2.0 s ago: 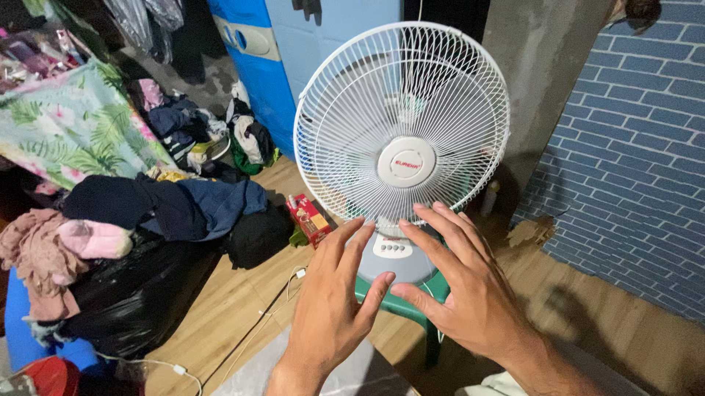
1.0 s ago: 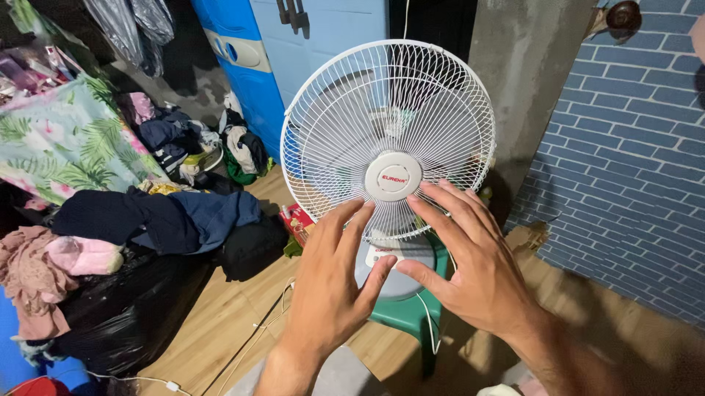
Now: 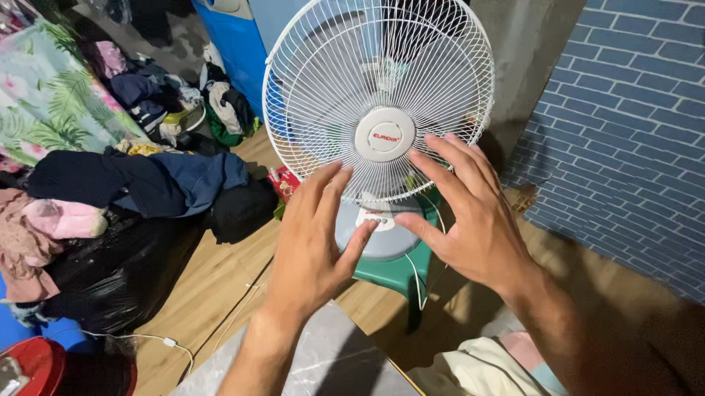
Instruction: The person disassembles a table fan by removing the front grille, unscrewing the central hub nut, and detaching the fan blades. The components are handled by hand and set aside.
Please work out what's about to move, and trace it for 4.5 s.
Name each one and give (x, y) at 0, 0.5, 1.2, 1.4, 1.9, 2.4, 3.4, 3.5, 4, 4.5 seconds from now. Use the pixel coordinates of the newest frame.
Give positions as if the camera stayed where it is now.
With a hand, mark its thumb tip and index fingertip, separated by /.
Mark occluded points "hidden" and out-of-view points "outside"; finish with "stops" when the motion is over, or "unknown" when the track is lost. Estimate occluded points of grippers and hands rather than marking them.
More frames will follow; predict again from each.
left hand: (373, 225)/(347, 167) (352, 144)/(316, 80) (279, 132)/(289, 136) (283, 155)/(302, 147) (301, 187)/(318, 191) (302, 186)/(323, 192) (303, 181)/(322, 196) (306, 182)/(324, 195) (306, 182)/(315, 196) (296, 175)/(318, 175)
right hand: (401, 222)/(412, 155) (403, 165)/(432, 84) (382, 95)/outside (380, 89)/outside (380, 85)/outside (382, 89)/outside (461, 147)/(474, 149) (451, 159)/(449, 159) (446, 165)/(447, 166) (448, 165)/(448, 167)

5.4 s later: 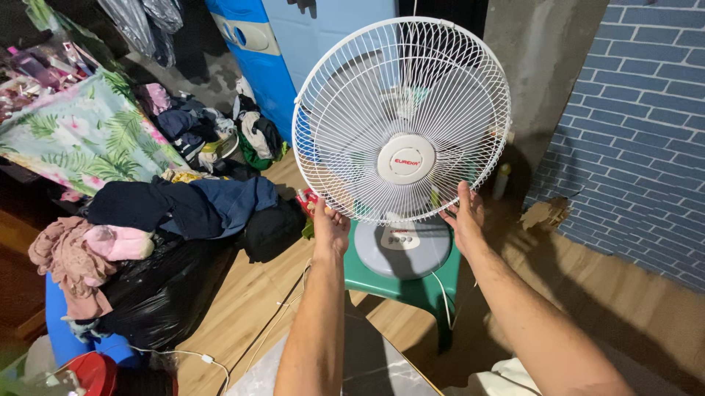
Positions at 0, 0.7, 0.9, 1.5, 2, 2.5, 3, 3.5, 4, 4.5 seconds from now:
left hand: (320, 195)/(335, 204) (318, 196)/(332, 200) (317, 197)/(333, 198) (317, 202)/(330, 205) (314, 201)/(331, 213) (316, 201)/(329, 207) (315, 202)/(324, 204) (315, 202)/(324, 203) (315, 203)/(323, 197) (275, 169)/(275, 164)
right hand: (462, 185)/(462, 187) (461, 186)/(460, 187) (461, 185)/(460, 188) (405, 79)/(448, 10) (353, 109)/(368, 25) (351, 113)/(367, 27) stops

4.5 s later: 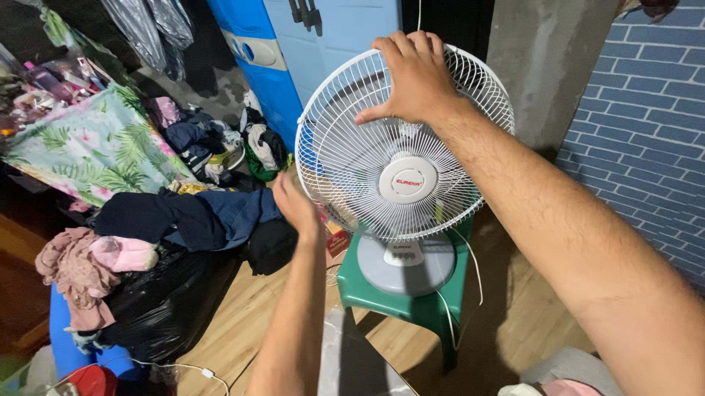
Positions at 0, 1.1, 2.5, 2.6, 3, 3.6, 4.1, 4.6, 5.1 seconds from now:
left hand: (284, 179)/(284, 173) (326, 106)/(296, 120) (320, 109)/(301, 111) (321, 110)/(304, 112) (323, 111)/(292, 116) (346, 194)/(307, 190) (348, 207)/(312, 227) (359, 217)/(349, 224) (363, 219)/(359, 228)
right hand: (360, 127)/(377, 43) (429, 86)/(463, 58) (425, 95)/(465, 67) (424, 95)/(463, 66) (425, 95)/(464, 63) (424, 98)/(461, 66) (415, 63)/(433, 59) (527, 92)/(515, 94) (526, 139)/(512, 146)

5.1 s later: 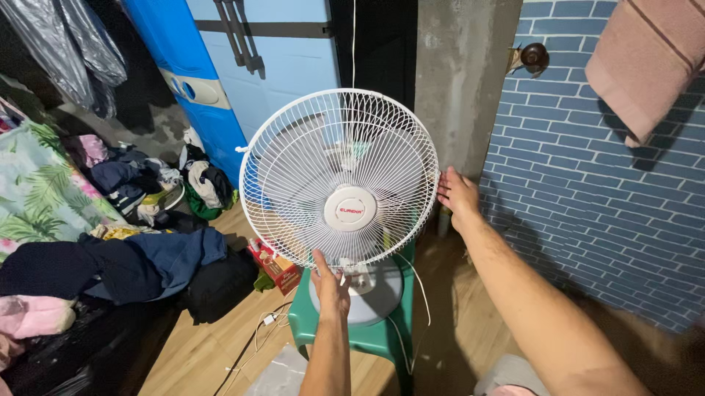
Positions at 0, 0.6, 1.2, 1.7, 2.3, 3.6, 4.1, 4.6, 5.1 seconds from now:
left hand: (314, 254)/(312, 263) (313, 255)/(319, 265) (313, 255)/(320, 265) (313, 254)/(321, 263) (318, 253)/(333, 261) stops
right hand: (450, 170)/(440, 176) (438, 167)/(433, 171) (445, 170)/(436, 180) (446, 174)/(436, 178) (460, 221)/(446, 225) (390, 260)/(381, 255) (386, 256)/(378, 254) stops

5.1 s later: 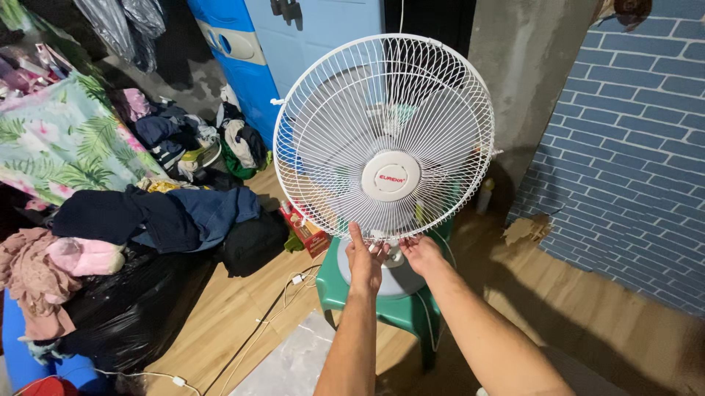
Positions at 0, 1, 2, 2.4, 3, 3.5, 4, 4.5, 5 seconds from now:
white wire front fan grille: (391, 176) (387, 176) (380, 176) (382, 170) (371, 177) (325, 199) (265, 210) (219, 301) (175, 387)
left hand: (350, 225)/(367, 233) (348, 224)/(358, 234) (344, 227)/(332, 237) (349, 228)/(330, 236) (341, 238)/(322, 242) (296, 267)/(281, 262) (150, 364)/(208, 308) outside/(121, 389) outside
right hand: (417, 230)/(410, 229) (460, 81)/(475, 61) (436, 80)/(454, 62) (431, 63)/(451, 39) (420, 47)/(446, 11) (369, 47)/(397, 4) unknown

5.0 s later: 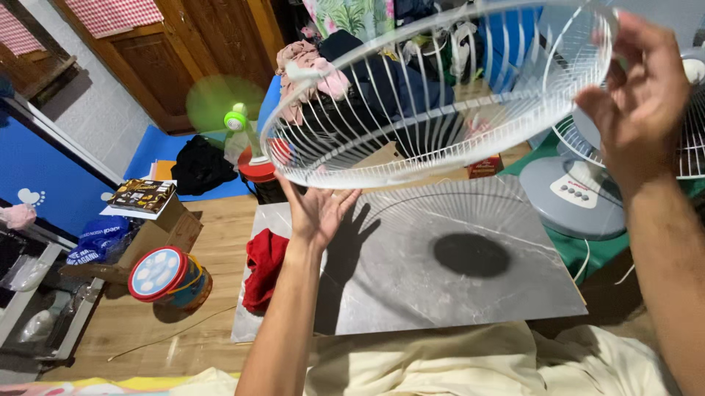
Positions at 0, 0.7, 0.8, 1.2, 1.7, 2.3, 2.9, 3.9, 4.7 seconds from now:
white wire front fan grille: (441, 126) (425, 211) (425, 217) (417, 232) (412, 236) (414, 240) (401, 237) (399, 245) (406, 237)
left hand: (274, 176)/(327, 165) (256, 199)/(301, 178) (261, 205)/(300, 183) (304, 238)/(295, 199) (304, 250)/(298, 212) (308, 258)/(298, 219) (294, 259)/(283, 222) (301, 254)/(282, 224) (431, 306)/(439, 285)
right hand: (574, 99)/(611, 40) (587, 197)/(598, 155) (577, 213)/(588, 172) (559, 237)/(564, 214) (545, 247)/(543, 220) (549, 247)/(542, 226) (532, 236)/(527, 217) (523, 236)/(519, 217) (446, 293)/(439, 276)

